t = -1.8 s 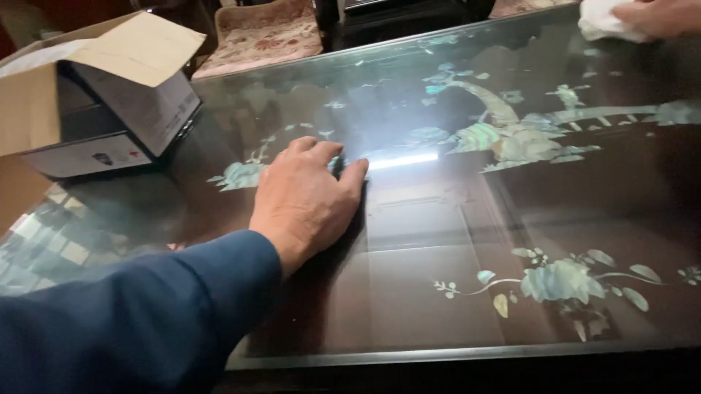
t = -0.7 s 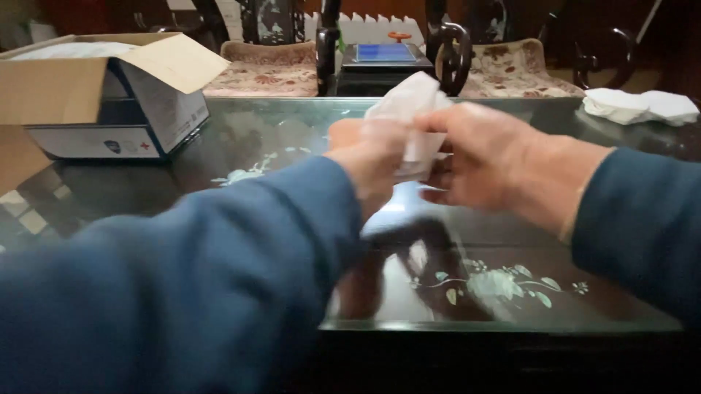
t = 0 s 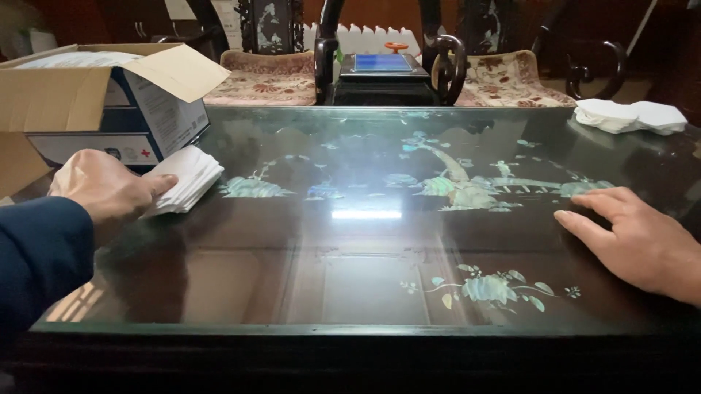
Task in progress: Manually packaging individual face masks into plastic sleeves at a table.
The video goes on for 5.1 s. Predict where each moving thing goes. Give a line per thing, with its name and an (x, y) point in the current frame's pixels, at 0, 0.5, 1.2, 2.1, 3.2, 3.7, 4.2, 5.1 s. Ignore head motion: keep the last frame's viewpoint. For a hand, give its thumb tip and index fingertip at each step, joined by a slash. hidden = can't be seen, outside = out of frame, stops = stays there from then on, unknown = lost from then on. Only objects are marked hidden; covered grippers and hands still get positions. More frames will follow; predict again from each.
white folded face mask: hidden hidden (426, 161) (424, 173) (417, 197) (423, 199) (423, 187) hidden
blue and white plastic mask pouch: hidden hidden hidden hidden hidden hidden (514, 133) (482, 214)
left hand: (178, 177)/(128, 206) (180, 175)/(125, 150) (384, 118)/(392, 140) (410, 191)/(414, 196) (404, 192)/(403, 182) (402, 190)/(404, 181) (409, 177)/(410, 175) (419, 165)/(419, 192)
right hand: (562, 215)/(575, 205) (563, 215)/(576, 204) (432, 168)/(433, 174) (440, 189)/(440, 190) unknown

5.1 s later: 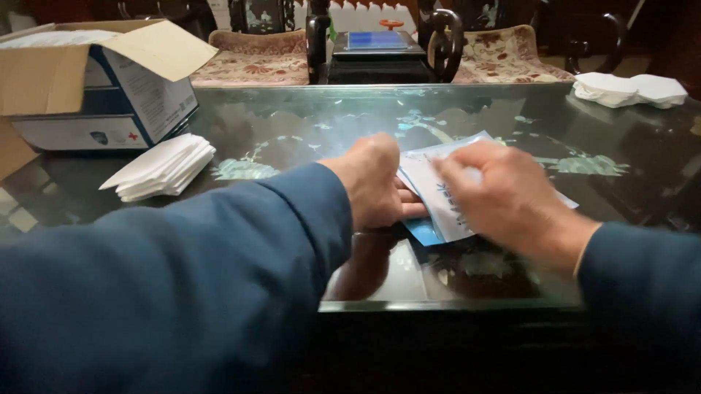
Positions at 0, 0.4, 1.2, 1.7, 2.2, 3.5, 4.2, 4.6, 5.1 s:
blue and white plastic mask pouch: (460, 186) (454, 198) (450, 199) (576, 168) (589, 150) (589, 150) (589, 150) (589, 150) (562, 167)
white folded face mask: hidden hidden hidden hidden hidden (402, 148) (407, 130) (407, 163) (409, 171)
left hand: (408, 144)/(410, 173) (452, 161)/(438, 174) (430, 182)/(406, 187) (384, 170)/(389, 181) (159, 163)/(103, 178) (390, 159)/(396, 169) (392, 167)/(401, 169) (360, 124)/(388, 154) (396, 166)/(401, 162)
right hand: (434, 165)/(433, 180) (457, 161)/(447, 164) (438, 181)/(433, 169) (572, 163)/(590, 192) (601, 153)/(596, 167) (408, 159)/(411, 165) (423, 161)/(420, 161) (423, 161)/(428, 156) (534, 158)/(568, 142)

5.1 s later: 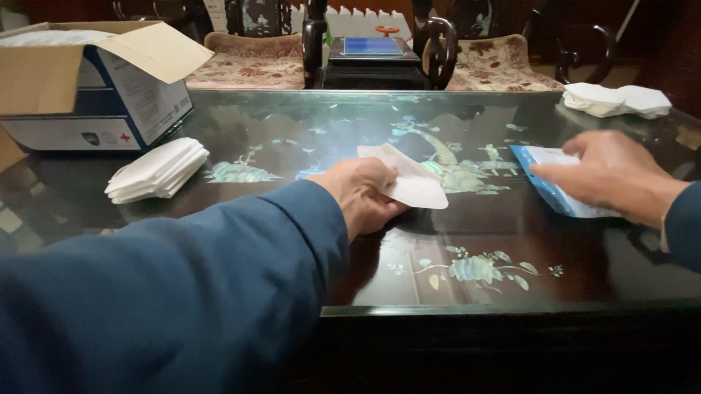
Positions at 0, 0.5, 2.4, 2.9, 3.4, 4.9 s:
blue and white plastic mask pouch: (561, 178) (529, 161) (466, 201) (463, 197) (480, 182) (584, 166)
white folded face mask: (407, 177) (459, 170) hidden hidden hidden hidden
left hand: (394, 172)/(400, 168) (439, 164)/(443, 158) (416, 221)/(411, 220) (379, 186)/(385, 176) (362, 177)/(354, 171) (155, 122)/(136, 120)
right hand: (531, 166)/(564, 151) (496, 188)/(507, 204) (461, 180)/(460, 158) (454, 184)/(452, 162) (484, 187)/(484, 182) (587, 175)/(590, 166)

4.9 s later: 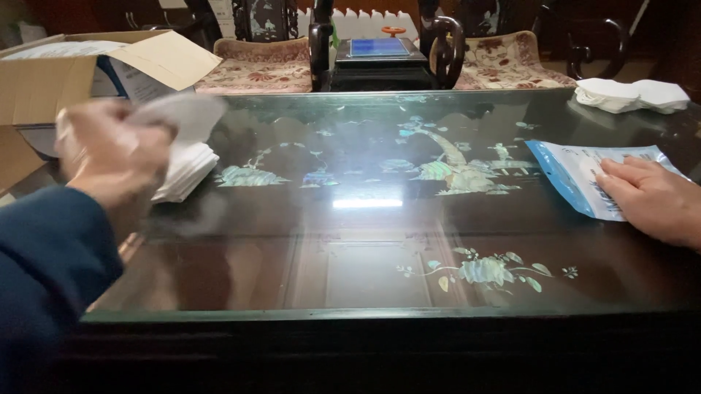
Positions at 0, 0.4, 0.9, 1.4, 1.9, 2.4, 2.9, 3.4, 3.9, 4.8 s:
blue and white plastic mask pouch: (597, 178) (597, 178) (597, 178) (597, 178) (597, 178) (597, 178) (578, 168) (481, 171) (471, 178) (463, 200)
white folded face mask: (181, 118) (403, 156) (409, 146) (407, 148) (403, 136) (411, 167) (408, 172) (448, 183) (434, 194) hidden
left hand: (168, 128)/(150, 126) (382, 163)/(379, 165) (390, 149)/(382, 168) (400, 164)/(407, 176) (396, 168)/(406, 172) (364, 125)/(384, 154) (394, 164)/(395, 158) (431, 174)/(438, 169) (421, 178)/(420, 169) (484, 153)/(452, 162)
right hand: (600, 173)/(603, 163) (591, 176)/(627, 152) (420, 149)/(415, 156) (408, 166)/(414, 172) (412, 164)/(417, 165) (422, 164)/(427, 162) (561, 177)/(582, 182) (493, 167)/(491, 180) (479, 181)/(478, 203) (461, 164)/(464, 156)

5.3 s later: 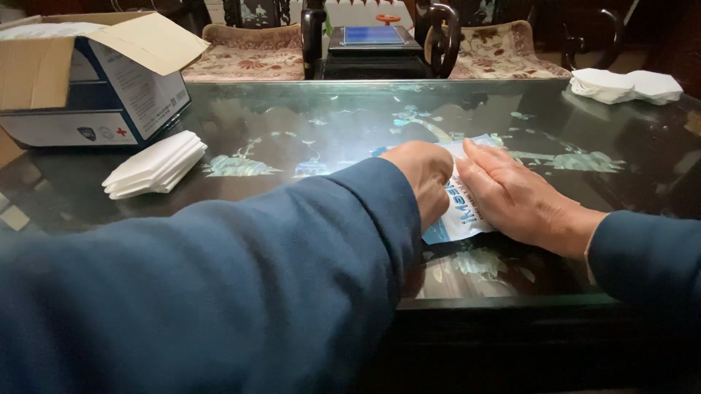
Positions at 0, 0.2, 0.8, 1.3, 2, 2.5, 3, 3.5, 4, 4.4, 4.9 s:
blue and white plastic mask pouch: (462, 195) (467, 195) (451, 196) (599, 166) (596, 147) stops
white folded face mask: hidden hidden hidden hidden hidden (153, 106) (395, 141) (405, 134) (394, 131) (393, 124) (395, 148)
left hand: (438, 209)/(444, 197) (428, 197)/(424, 203) (351, 172)/(353, 176) (344, 164)/(343, 168) (155, 171)/(104, 183) (133, 109)/(127, 116) (361, 161)/(362, 146) (371, 142)/(375, 147) (392, 149)/(394, 162) (390, 152)/(394, 161) (364, 129)/(382, 141)
right hand: (457, 160)/(462, 146) (460, 161)/(456, 144) (453, 180)/(458, 171) (600, 157)/(621, 182) (607, 156)/(614, 150) (606, 157)/(613, 152) (599, 160)/(609, 154) (436, 117)/(418, 130) (403, 153)/(411, 158) (399, 150)/(401, 158) (408, 149)/(407, 149)

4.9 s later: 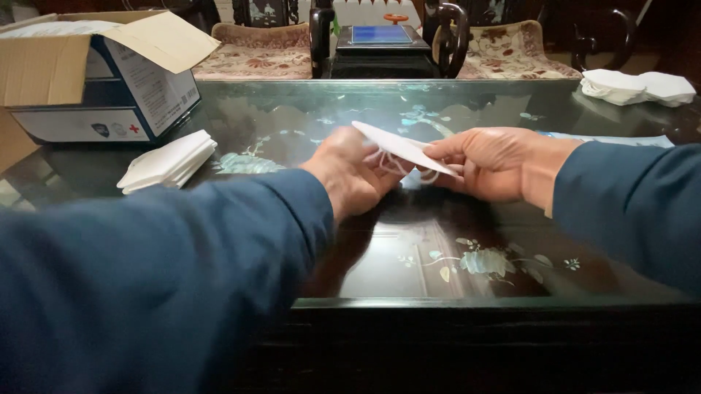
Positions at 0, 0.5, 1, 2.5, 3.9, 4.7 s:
blue and white plastic mask pouch: (608, 140) (608, 140) (593, 158) (481, 194) (591, 171) (593, 168)
left hand: (375, 131)/(392, 143) (393, 155)/(400, 154) (397, 153)/(402, 150) (450, 199)/(453, 187) (382, 166)/(383, 165) (183, 173)/(133, 182)
right hand: (419, 152)/(417, 152) (546, 128)/(570, 117) (584, 167)/(596, 178) (483, 158)/(477, 148) (597, 164)/(600, 153) (600, 158)/(604, 149)

